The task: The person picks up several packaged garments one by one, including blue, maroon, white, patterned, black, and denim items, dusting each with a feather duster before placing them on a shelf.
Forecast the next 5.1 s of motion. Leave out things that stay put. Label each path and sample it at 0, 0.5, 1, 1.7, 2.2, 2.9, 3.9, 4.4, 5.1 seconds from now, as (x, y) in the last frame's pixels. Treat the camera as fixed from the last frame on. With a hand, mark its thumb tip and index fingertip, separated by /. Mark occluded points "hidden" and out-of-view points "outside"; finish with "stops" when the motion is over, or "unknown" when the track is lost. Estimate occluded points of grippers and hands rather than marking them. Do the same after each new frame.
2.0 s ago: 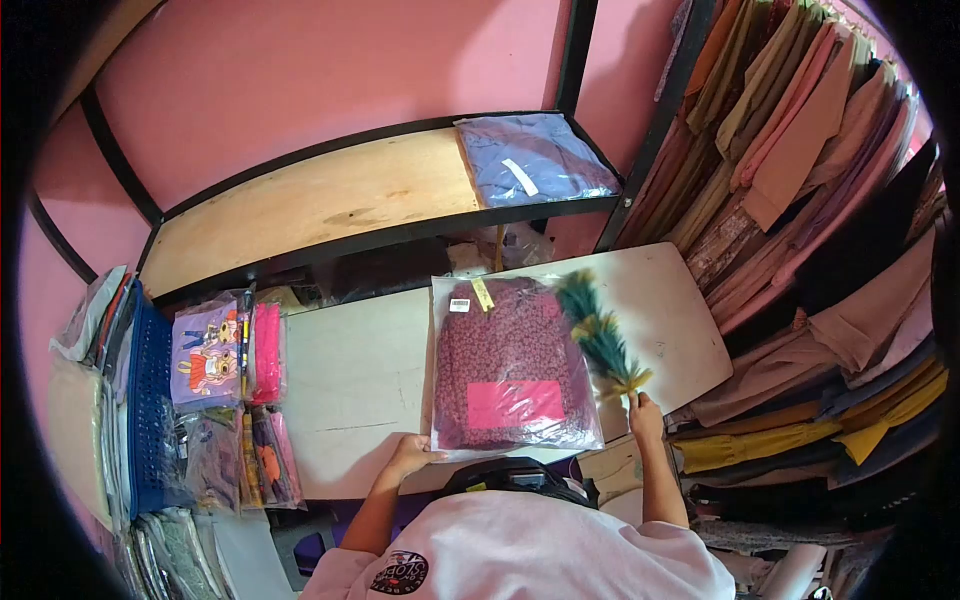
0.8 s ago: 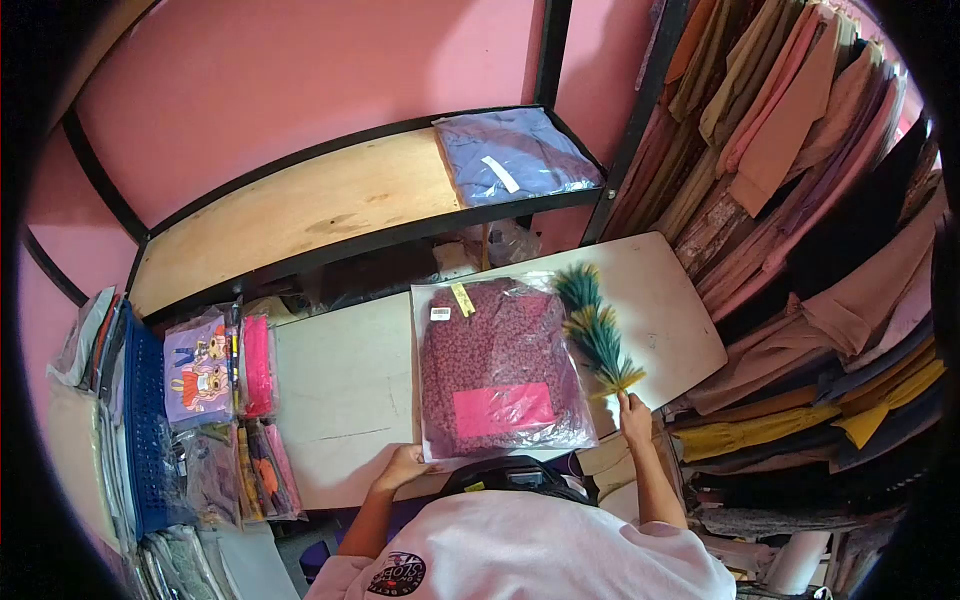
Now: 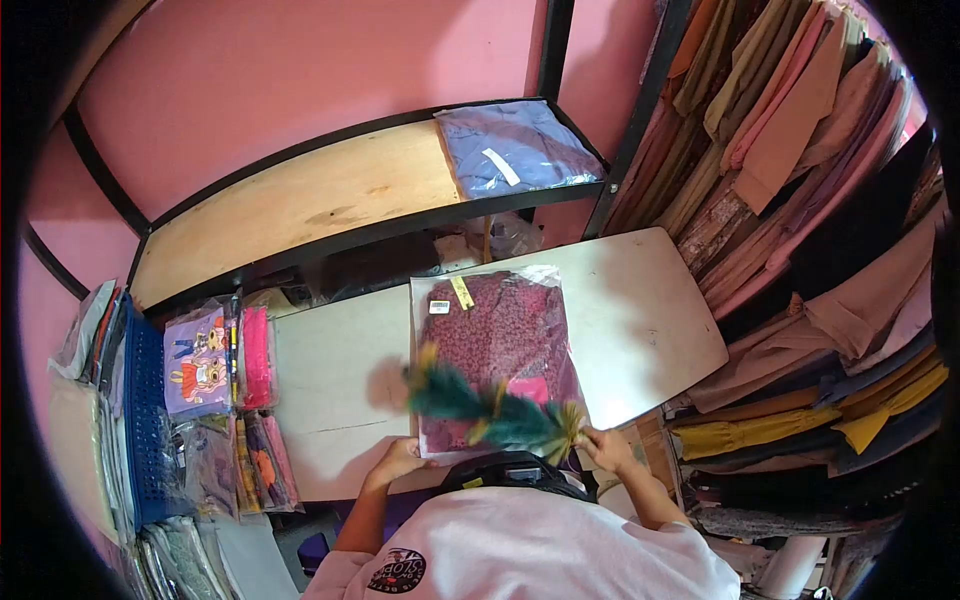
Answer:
green and yellow feather duster: (502, 415) (600, 329) (522, 321) (539, 333) (616, 319) stops
bagged maroon garment with pink label: (495, 357) (497, 361) (493, 365) (494, 362) (497, 362) (503, 358) (514, 122) (520, 142) (520, 138)
left hand: (433, 461)/(435, 453) (432, 462)/(436, 451) (431, 461)/(436, 449) (431, 464)/(434, 449) (443, 447)/(432, 425) (474, 382)/(468, 372) (491, 133)/(471, 124) (506, 138)/(475, 109) (505, 181)/(482, 157)
right hand: (581, 435)/(587, 429) (630, 388)/(631, 398) (578, 369)/(587, 375) (595, 383)/(602, 390) (630, 372)/(636, 382) (568, 386)/(566, 358) (581, 134)/(593, 108) (556, 138)/(566, 124) (555, 158)/(571, 141)

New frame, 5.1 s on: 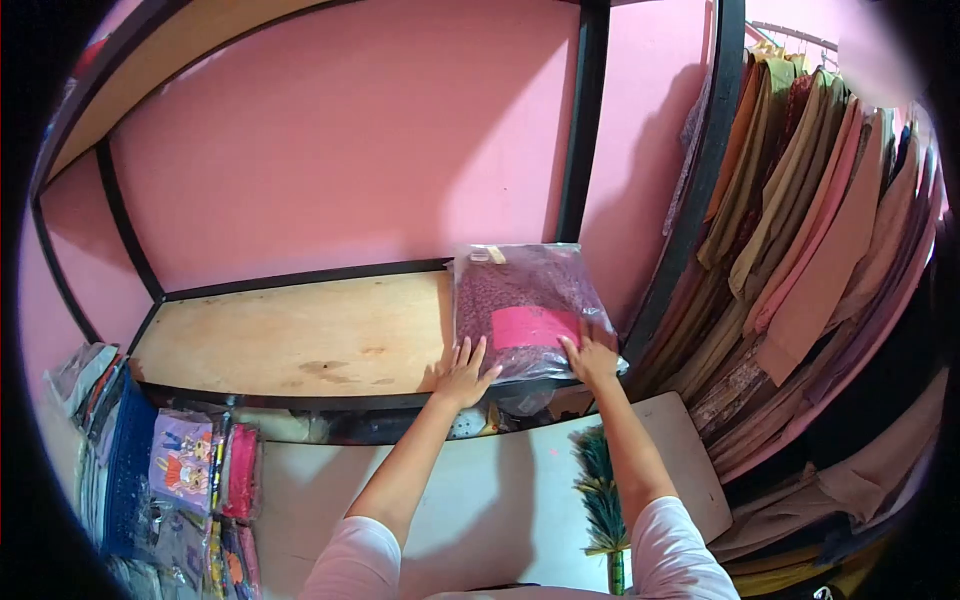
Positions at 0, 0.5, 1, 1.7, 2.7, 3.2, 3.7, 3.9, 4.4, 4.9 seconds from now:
green and yellow feather duster: (603, 505) (603, 505) (603, 505) (603, 505) (603, 505) (603, 505) (611, 496) (529, 520) (529, 484) (473, 575)
bagged cream pants: hidden hidden hidden hidden (275, 530) (457, 528) (472, 520) stops
left hand: (499, 370)/(480, 337) (335, 539)/(330, 528) (147, 556)/(145, 556) unknown
right hand: (559, 341)/(580, 318) (537, 507)/(538, 497) (462, 549)/(462, 542) (224, 538)/(230, 532) (288, 583)/(287, 518) (534, 569)/(538, 542) (613, 561)/(626, 554) (579, 582)/(589, 574) (563, 541)/(578, 538) (544, 594)/(557, 586)

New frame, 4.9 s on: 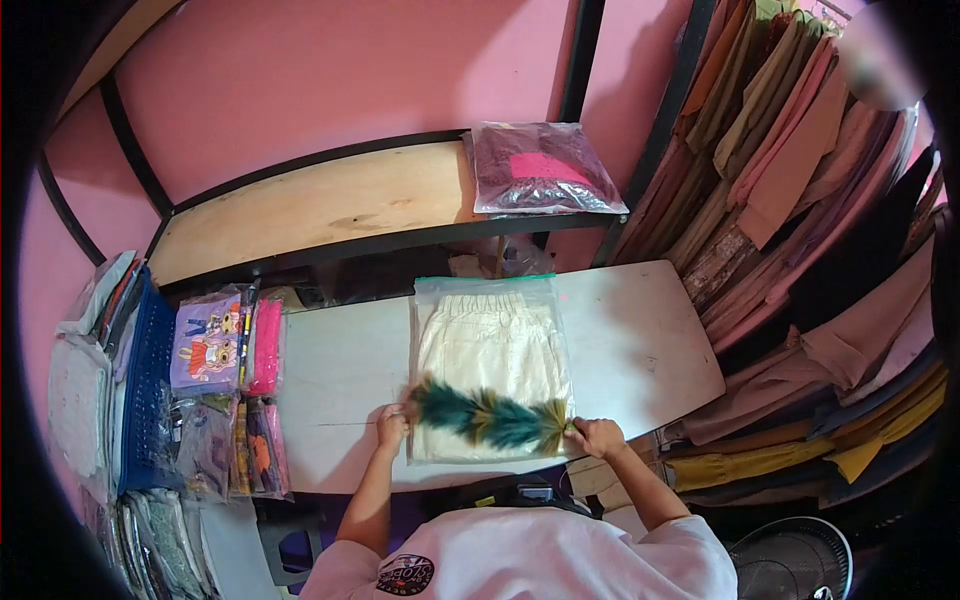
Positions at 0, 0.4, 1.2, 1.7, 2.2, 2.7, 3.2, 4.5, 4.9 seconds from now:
green and yellow feather duster: (498, 420) (581, 328) (622, 330) (510, 401) (506, 398) (609, 341) stops
bagged cream pants: (490, 371) (494, 371) (508, 363) (499, 362) (499, 365) (502, 362) (501, 364) (407, 181) (412, 180)
left hand: (403, 412)/(406, 406) (441, 384)/(435, 375) (505, 396)/(489, 370) (449, 459)/(438, 445) (427, 420)/(426, 416) (458, 417)/(441, 398) (450, 382)/(437, 352) (364, 213)/(345, 187) (371, 210)/(346, 188)
right hand: (568, 431)/(577, 425) (608, 381)/(607, 392) (648, 387)/(639, 401) (582, 411)/(588, 405) (579, 407)/(586, 403) (619, 390)/(634, 389) (578, 392)/(577, 368) (467, 201)/(470, 178) (473, 195)/(477, 181)

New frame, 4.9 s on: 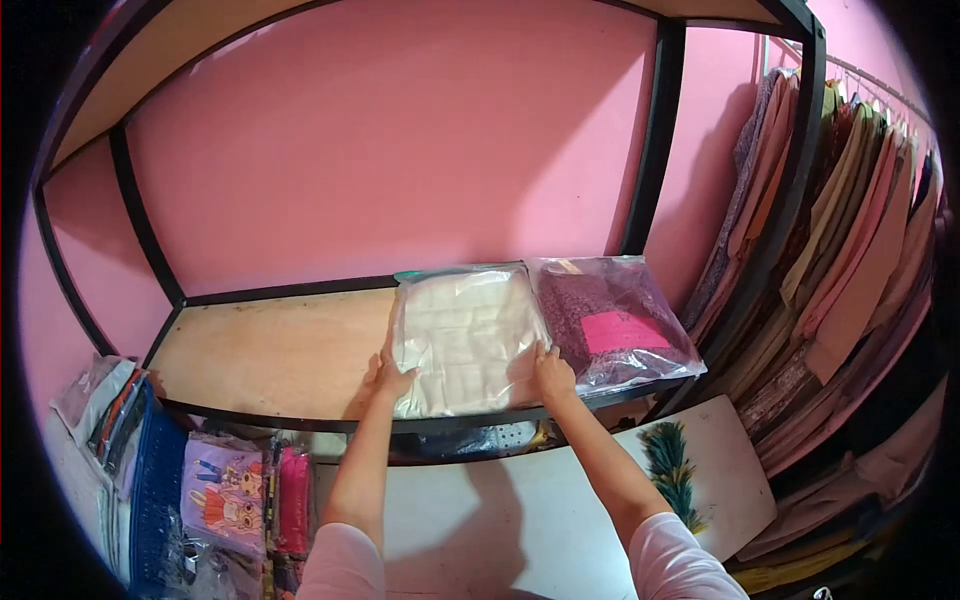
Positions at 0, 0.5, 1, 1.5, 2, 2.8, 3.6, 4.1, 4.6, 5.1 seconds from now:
gray plaid garment in white printed bag: (93, 393) (93, 393) (93, 393) (93, 393) (93, 393) (101, 417) (284, 559) (521, 544) (548, 525) (546, 531)
left hand: (418, 371)/(387, 340) (438, 359)/(417, 334) (404, 423)/(390, 400) outside outside/(195, 595) unknown
right hand: (541, 362)/(544, 343) (495, 352)/(519, 325) (526, 425)/(545, 389) (524, 541)/(519, 529) (130, 467)/(123, 452) (104, 484)/(90, 479) outside/(303, 557) (569, 569)/(580, 528) (601, 585)/(619, 549) (636, 580)/(645, 559)

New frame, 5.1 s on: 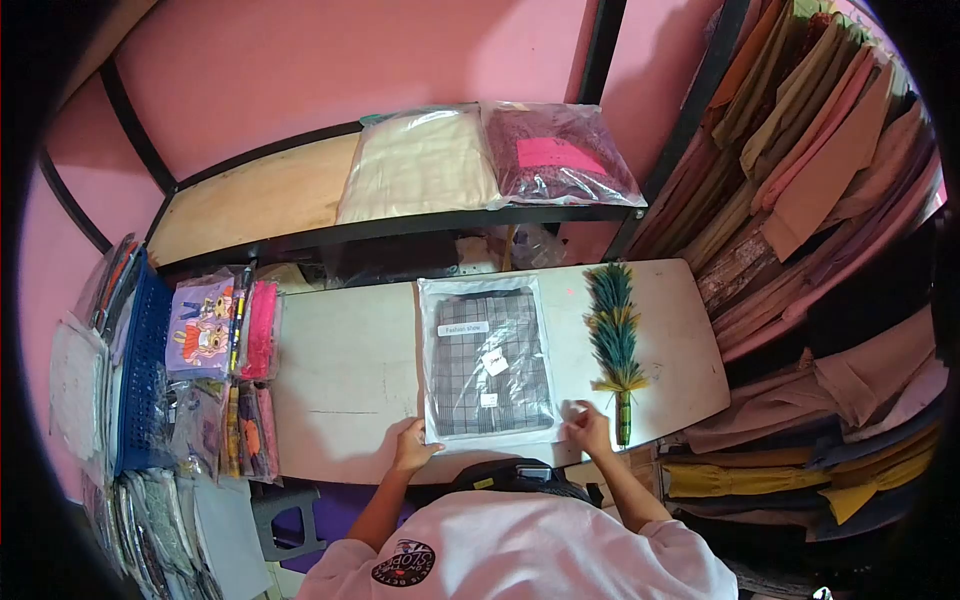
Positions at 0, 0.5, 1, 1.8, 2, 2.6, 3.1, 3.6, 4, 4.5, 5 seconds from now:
green and yellow feather duster: (617, 348) (554, 329) (517, 326) (616, 337) (642, 338) (520, 377) (579, 306) (562, 331) (618, 339) stops
gray plaid garment in white printed bag: (486, 360) (488, 363) (489, 362) (492, 354) (469, 324) (494, 355) (496, 356) (499, 357) (499, 357) (483, 367) (425, 233)
left hand: (447, 444)/(437, 425) (438, 430)/(431, 433) (440, 439)/(435, 428) (460, 373)/(458, 356) (470, 348)/(469, 317) (456, 418)/(436, 401) (454, 428)/(439, 411) (452, 382)/(437, 374) (466, 394)/(449, 378) (453, 383)/(430, 349) (376, 263)/(356, 213)
right hand: (570, 426)/(581, 403) (588, 396)/(591, 384) (574, 376)/(576, 368) (618, 391)/(619, 390) (640, 393)/(635, 402) (590, 420)/(590, 412) (593, 369)/(597, 365) (594, 390)/(599, 386) (599, 383)/(624, 364) (523, 370)/(526, 342) (477, 246)/(487, 200)

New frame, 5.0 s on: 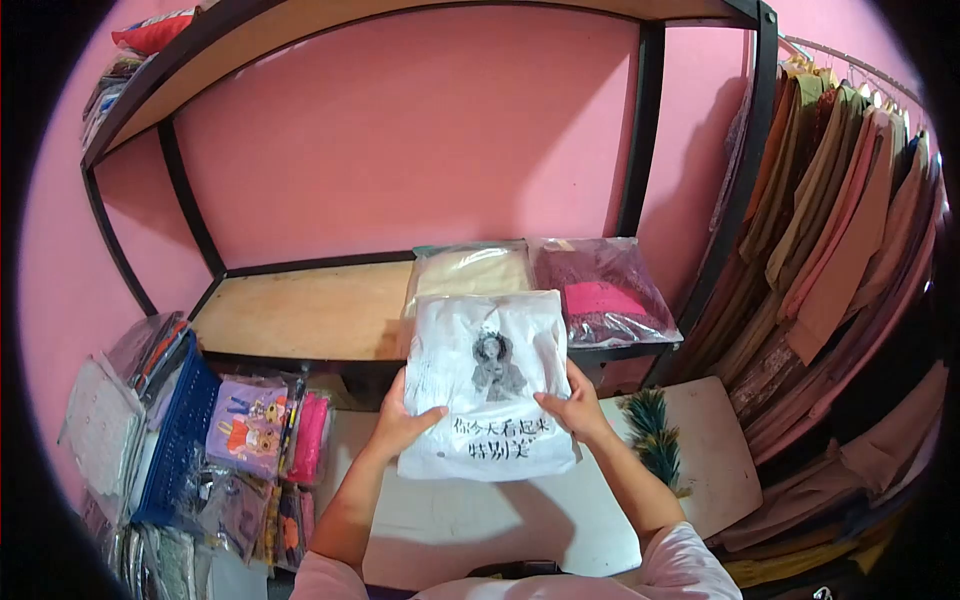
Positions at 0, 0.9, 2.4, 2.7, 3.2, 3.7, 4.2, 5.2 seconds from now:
gray plaid garment in white printed bag: (487, 384) (478, 298) stops
bagged white tweed buttoned garment: (101, 423) (101, 423) (101, 423) (101, 423) (101, 423) (109, 436) (134, 463) (256, 492)
left hand: (447, 414)/(427, 365) (439, 311)/(418, 295) (373, 533)/(371, 527) (318, 566)/(316, 564) (241, 546)/(235, 537) (183, 533)/(181, 529) (117, 538)/(128, 513) (213, 546)/(196, 508)
right hand: (536, 399)/(545, 357) (527, 306)/(539, 282) (583, 502)/(587, 502) (592, 513)/(591, 510) (299, 478)/(299, 473) (132, 426)/(124, 418) (152, 462)/(137, 449) (317, 546)/(315, 501)

